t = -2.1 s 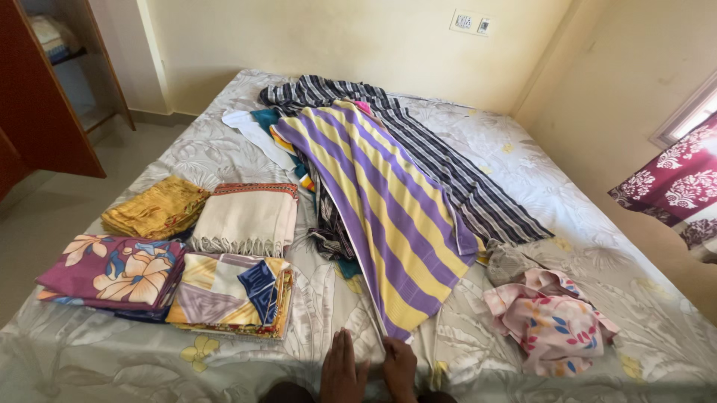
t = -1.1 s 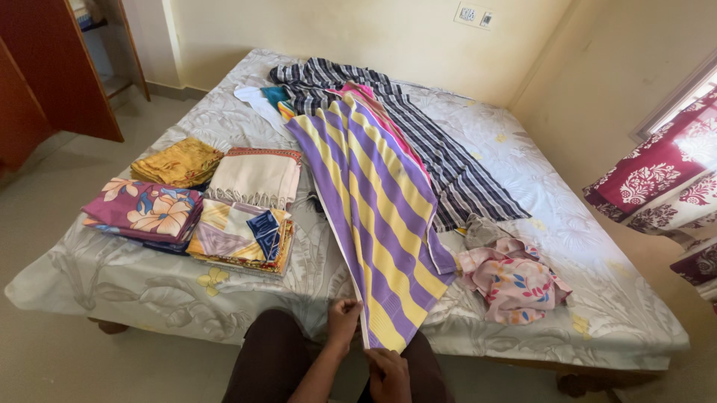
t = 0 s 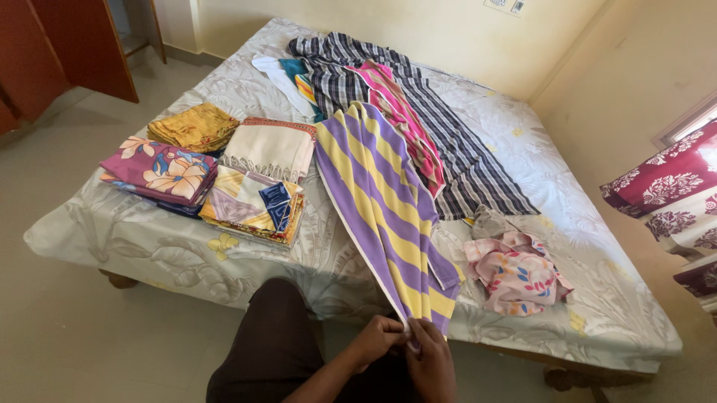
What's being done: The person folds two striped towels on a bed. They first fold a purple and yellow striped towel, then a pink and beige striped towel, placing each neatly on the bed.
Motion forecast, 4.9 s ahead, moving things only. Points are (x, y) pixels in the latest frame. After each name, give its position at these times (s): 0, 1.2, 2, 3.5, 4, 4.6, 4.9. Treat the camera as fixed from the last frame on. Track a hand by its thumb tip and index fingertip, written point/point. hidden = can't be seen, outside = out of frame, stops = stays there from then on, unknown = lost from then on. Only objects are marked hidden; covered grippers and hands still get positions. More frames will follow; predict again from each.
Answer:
purple and yellow striped towel: (383, 218) (382, 236) (376, 249) (380, 266) (344, 215) (374, 189) (380, 244)
left hand: (410, 334)/(415, 339) (369, 284)/(380, 293) (361, 269)/(362, 267) (362, 254)/(384, 243) (342, 125)/(354, 132) (297, 94)/(299, 94) (277, 191)/(277, 182)
right hand: (407, 342)/(411, 317) (393, 337)/(394, 330) (384, 345)/(384, 337) (393, 265)/(386, 220) (395, 216)/(398, 216) (536, 195)/(541, 197) (531, 263)/(535, 255)

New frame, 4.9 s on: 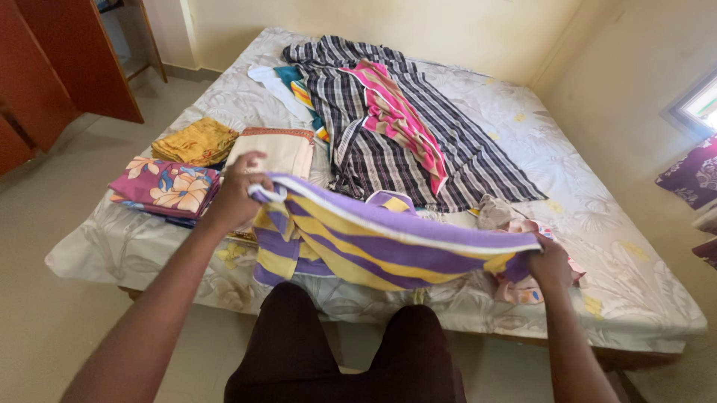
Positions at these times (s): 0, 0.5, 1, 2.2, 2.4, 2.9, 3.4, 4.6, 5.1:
purple and yellow striped towel: (375, 244) (359, 280) (362, 284) (368, 297) (364, 300) (359, 300) (363, 293) (382, 280) (371, 283)
left hand: (269, 202)/(268, 194) (298, 329)/(288, 315) (300, 343)/(265, 327) (316, 333)/(307, 297) (315, 326)/(307, 296) (310, 301)/(307, 291) (245, 263)/(246, 256) (348, 296)/(348, 286) (299, 268)/(298, 263)
right hand: (529, 250)/(533, 242) (367, 363)/(379, 320) (336, 362)/(337, 350) (329, 308)/(323, 317) (340, 309)/(329, 320) (339, 313)/(331, 307) (380, 306)/(375, 289) (347, 296)/(348, 288) (371, 301)/(367, 284)

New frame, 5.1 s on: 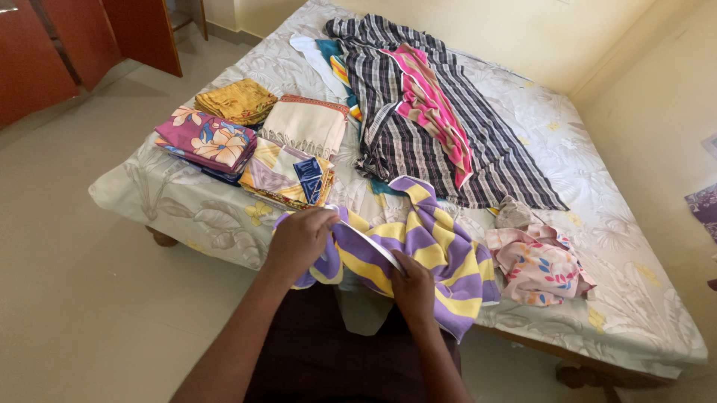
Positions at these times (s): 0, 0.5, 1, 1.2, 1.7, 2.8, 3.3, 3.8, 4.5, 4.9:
purple and yellow striped towel: (398, 249) (369, 247) (369, 260) (365, 274) (363, 257) (349, 261) (346, 264) (348, 267) (356, 256) (360, 238)
left hand: (335, 222)/(334, 218) (265, 201)/(264, 199) (371, 249)/(362, 234) (389, 265)/(380, 243) (355, 230)/(357, 223) (346, 237)/(347, 229) (353, 233)/(350, 227) (354, 233)/(354, 224) (372, 212)/(377, 203) (363, 160)/(363, 154)
right hand: (393, 266)/(392, 250) (463, 273)/(465, 262) (406, 253)/(406, 243) (389, 249)/(393, 241) (407, 269)/(406, 257) (372, 242)/(362, 225) (362, 233)/(359, 224) (358, 239)/(356, 229) (371, 236)/(379, 229) (363, 260)/(367, 260)

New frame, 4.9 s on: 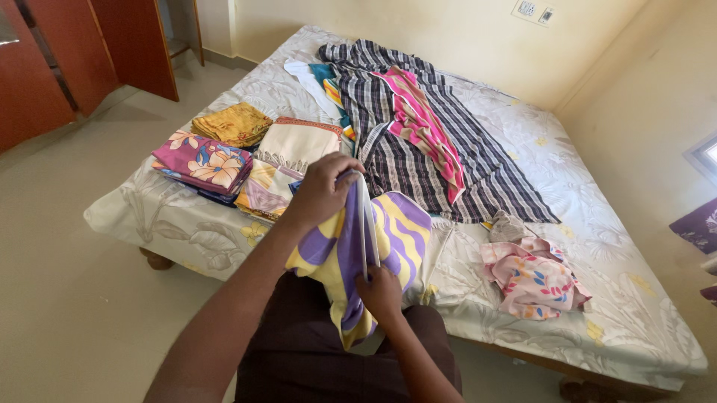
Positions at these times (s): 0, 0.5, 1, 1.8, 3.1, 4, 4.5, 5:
purple and yellow striped towel: (356, 252) (348, 243) (342, 232) (346, 234) (356, 252) (371, 268) (375, 255) (360, 230)
left hand: (357, 176)/(358, 171) (335, 148)/(335, 143) (312, 110)/(313, 106) (365, 138)/(366, 132) (355, 207)/(348, 205) (387, 240)/(389, 205) (389, 202)/(394, 193) (343, 155)/(346, 153)
right hand: (360, 275)/(364, 274) (349, 291)/(366, 294) (358, 318)/(373, 323) (346, 260)/(359, 245) (402, 246)/(399, 239) (398, 225)/(396, 223) (398, 249)/(403, 246) (433, 265)/(428, 259)

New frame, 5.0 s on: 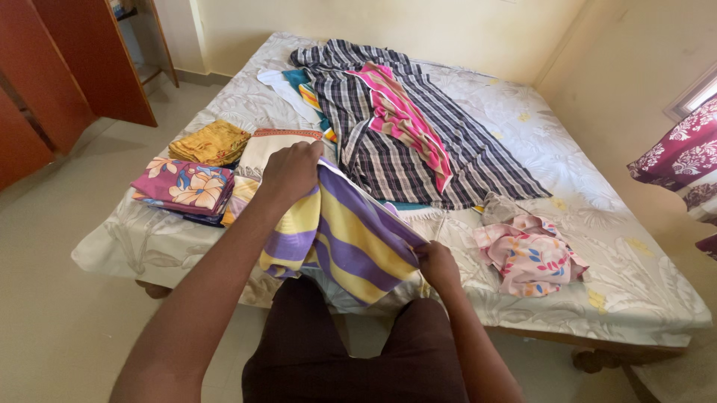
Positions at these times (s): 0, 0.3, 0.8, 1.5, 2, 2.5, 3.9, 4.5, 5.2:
purple and yellow striped towel: (342, 233) (343, 236) (360, 237) (383, 227) (373, 253) (360, 295) (347, 324) (344, 312) (346, 311)
left hand: (310, 161)/(314, 157) (294, 178)/(300, 175) (298, 210)/(289, 194) (303, 175)/(279, 169) (273, 193)/(269, 194) (251, 317)/(256, 333) (334, 293)/(331, 280) (304, 224)/(300, 227) (245, 240)/(233, 242)
right hand: (422, 256)/(416, 251) (454, 243)/(450, 245) (499, 205)/(503, 205) (569, 196)/(572, 197) (555, 244)/(557, 240) (515, 357)/(515, 362) (334, 253)/(332, 254) (344, 236)/(345, 245) (338, 253)/(339, 247)

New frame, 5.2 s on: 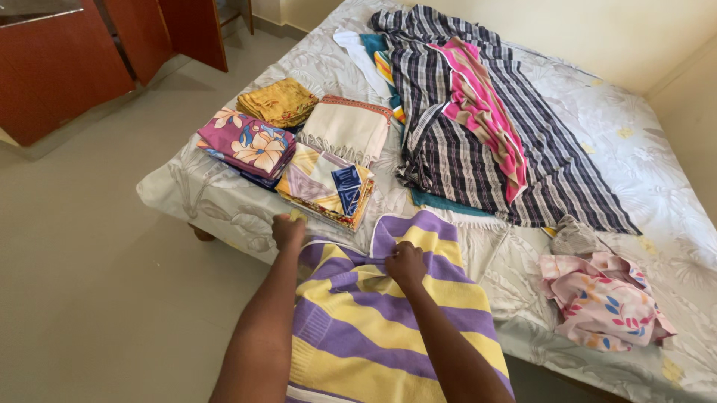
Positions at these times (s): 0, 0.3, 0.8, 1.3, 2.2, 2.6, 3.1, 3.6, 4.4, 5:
purple and yellow striped towel: (387, 319) (384, 316) (375, 314) (373, 314) (383, 309) (395, 304) (387, 303) (390, 301) (384, 297) (382, 298)
left hand: (300, 218)/(287, 217) (310, 251)/(292, 235) (317, 210)/(315, 213) (363, 194)/(365, 193) (375, 223)/(357, 198) (342, 297)/(327, 284) (315, 308)/(314, 291) (294, 325)/(293, 324) (262, 335)/(263, 346) (365, 195)/(357, 173)
right hand: (392, 256)/(394, 249) (371, 265)/(373, 247) (370, 228)/(372, 233) (361, 208)/(355, 210) (386, 176)/(387, 173) (421, 150)/(424, 150) (428, 145)/(432, 145) (453, 138)/(457, 138) (447, 135)/(449, 137) (405, 167)/(409, 162)

